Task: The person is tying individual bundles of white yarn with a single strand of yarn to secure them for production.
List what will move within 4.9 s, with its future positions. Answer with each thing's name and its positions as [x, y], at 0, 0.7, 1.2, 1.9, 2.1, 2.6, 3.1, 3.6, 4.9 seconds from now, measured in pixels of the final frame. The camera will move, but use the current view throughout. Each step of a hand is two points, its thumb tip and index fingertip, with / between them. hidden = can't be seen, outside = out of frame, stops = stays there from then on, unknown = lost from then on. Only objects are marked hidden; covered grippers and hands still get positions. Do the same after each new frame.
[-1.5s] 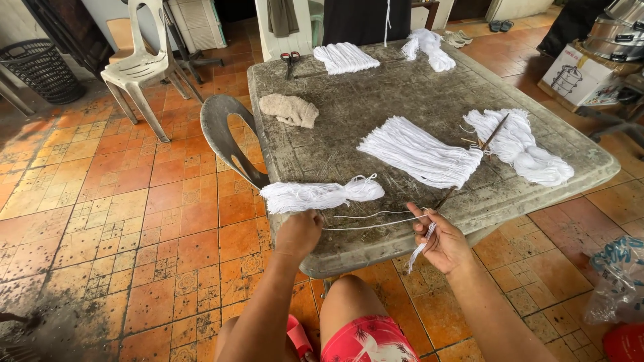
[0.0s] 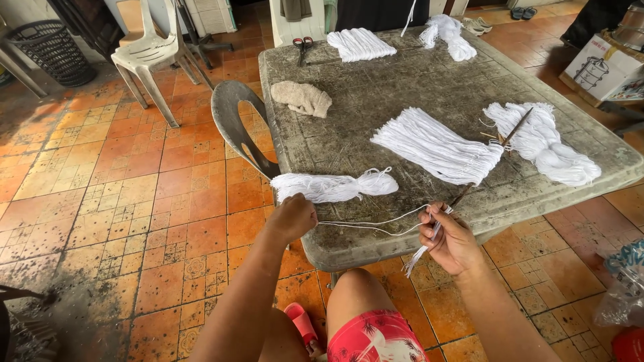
bunch of loose white yarn strands: [431, 229] [459, 212] [378, 274] [362, 284] [364, 269] [391, 249] [384, 256] [372, 267] [405, 170]
left hand: [312, 220]/[312, 221] [315, 225]/[308, 215] [352, 249]/[369, 242] [370, 269]/[373, 264] [349, 243]/[350, 239] [357, 252]/[356, 255] [356, 249]/[354, 249] [362, 248]/[363, 245] [350, 192]/[349, 189]
right hand: [433, 208]/[431, 210] [461, 207]/[480, 199] [351, 254]/[358, 235] [355, 258]/[349, 257] [356, 246]/[360, 243] [365, 246]/[363, 242] [376, 242]/[372, 248] [361, 286]/[360, 273] [384, 181]/[386, 180]

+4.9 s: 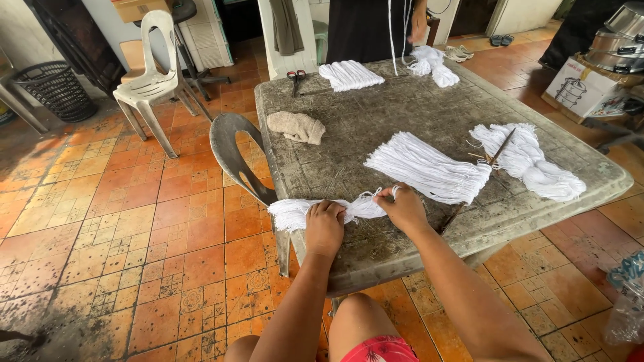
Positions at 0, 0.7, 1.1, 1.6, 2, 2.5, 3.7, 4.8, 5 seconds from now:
bunch of loose white yarn strands: [394, 191] [385, 191] [389, 187] [596, 166] [412, 253] [428, 261] [434, 242] [480, 222] [458, 227]
left hand: [344, 215]/[342, 212] [344, 215]/[343, 212] [345, 214]/[344, 212] [343, 212]/[345, 208] [388, 241]/[392, 220] [371, 250]/[368, 255] [347, 238]/[345, 239] [324, 260]/[318, 253] [334, 232]/[332, 230]
right hand: [375, 203]/[377, 201] [377, 203]/[375, 200] [381, 199]/[379, 198] [631, 131]/[621, 137] [398, 258]/[402, 256] [433, 232]/[430, 239] [443, 214]/[438, 217] [456, 212]/[467, 204] [424, 222]/[434, 209]

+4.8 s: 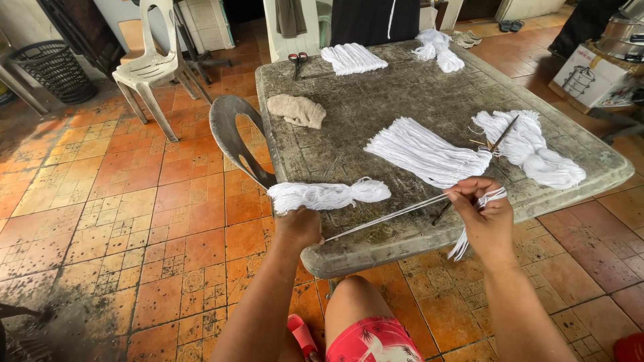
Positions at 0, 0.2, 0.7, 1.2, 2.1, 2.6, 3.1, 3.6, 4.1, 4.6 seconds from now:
bunch of loose white yarn strands: [475, 205] [452, 208] [417, 238] [381, 266] [412, 236] [386, 262] [479, 193] [412, 205] [464, 196] [433, 231]
left hand: [320, 240]/[315, 234] [331, 213]/[329, 211] [375, 233]/[376, 230] [375, 239]/[375, 236] [375, 236]/[374, 237] [383, 231]/[386, 232] [344, 201]/[345, 193] [343, 209]/[344, 196] [348, 204]/[350, 194] [352, 223]/[352, 229]
right hand: [452, 195]/[463, 186] [420, 204]/[429, 190] [382, 233]/[385, 215] [376, 244]/[373, 240] [389, 229]/[388, 234] [376, 273]/[373, 257] [444, 187]/[449, 176] [399, 177]/[393, 176] [441, 209]/[434, 212] [430, 197]/[426, 198]

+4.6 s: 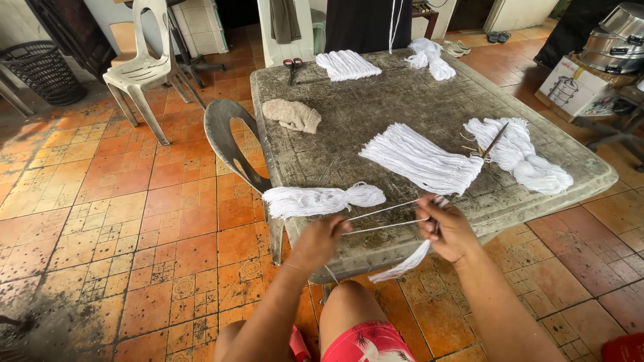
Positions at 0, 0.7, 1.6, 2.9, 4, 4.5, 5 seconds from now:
bunch of loose white yarn strands: [427, 235] [440, 244] [437, 236] [399, 259] [393, 255] [388, 261] [373, 269]
left hand: [347, 228]/[347, 234] [361, 233]/[357, 231] [307, 236]/[308, 238] [359, 252]/[363, 247] [360, 258]/[360, 254] [359, 253]/[359, 256] [373, 244]/[375, 243]
right hand: [423, 202]/[420, 203] [435, 215]/[433, 214] [429, 217]/[426, 211] [365, 252]/[373, 223] [370, 249]/[368, 245] [371, 250]/[371, 251] [363, 287]/[363, 285]

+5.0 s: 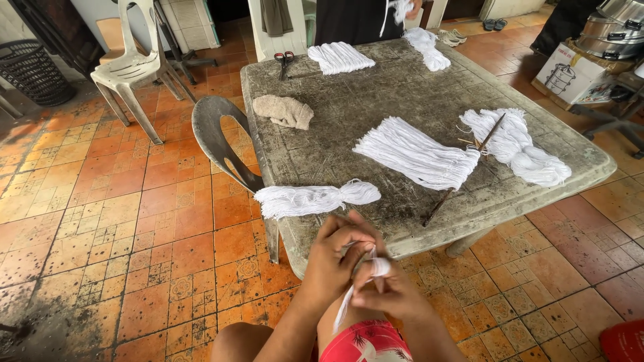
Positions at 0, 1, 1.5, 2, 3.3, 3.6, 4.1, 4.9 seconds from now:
bunch of loose white yarn strands: [368, 271] [376, 183] [375, 183] [379, 181] [489, 164] [453, 178] [417, 226] [437, 206]
left hand: [368, 245]/[370, 243] [351, 200]/[347, 193] [350, 200]/[348, 193] [350, 201]/[348, 193] [346, 199]/[346, 189] [347, 194]/[352, 183] [363, 221]/[361, 227] [314, 235]/[313, 236]
right hand: [357, 291]/[358, 289] [367, 193]/[366, 190] [368, 193]/[370, 192] [368, 191]/[369, 189] [501, 116]/[500, 122] [428, 190]/[422, 187] [398, 215]/[388, 210] [421, 216]/[421, 216]

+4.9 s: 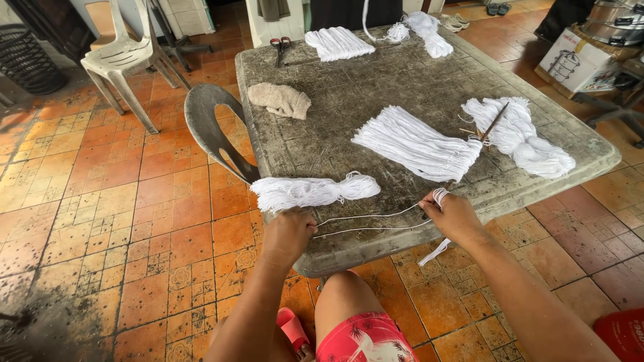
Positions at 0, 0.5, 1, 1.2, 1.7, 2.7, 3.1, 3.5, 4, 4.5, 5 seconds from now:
bunch of loose white yarn strands: [439, 199] [435, 199] [455, 217] [399, 228] [376, 255] [374, 246] [373, 252] [368, 263] [407, 232] [433, 190] [378, 167]
left hand: [310, 228]/[309, 229] [311, 235]/[309, 238] [282, 229]/[281, 232] [303, 227]/[306, 219] [340, 252]/[341, 250] [341, 250]/[342, 250] [343, 249]/[345, 244] [343, 242]/[343, 246] [376, 260]/[375, 264] [335, 197]/[338, 191] [333, 197]/[337, 192]
right hand: [422, 209]/[422, 209] [420, 204]/[420, 207] [439, 197]/[439, 198] [372, 231]/[373, 229] [349, 249]/[346, 241] [350, 245]/[349, 237] [376, 228]/[368, 233] [348, 277]/[361, 280] [410, 205]/[403, 178] [395, 174]/[389, 170] [366, 180]/[366, 178]

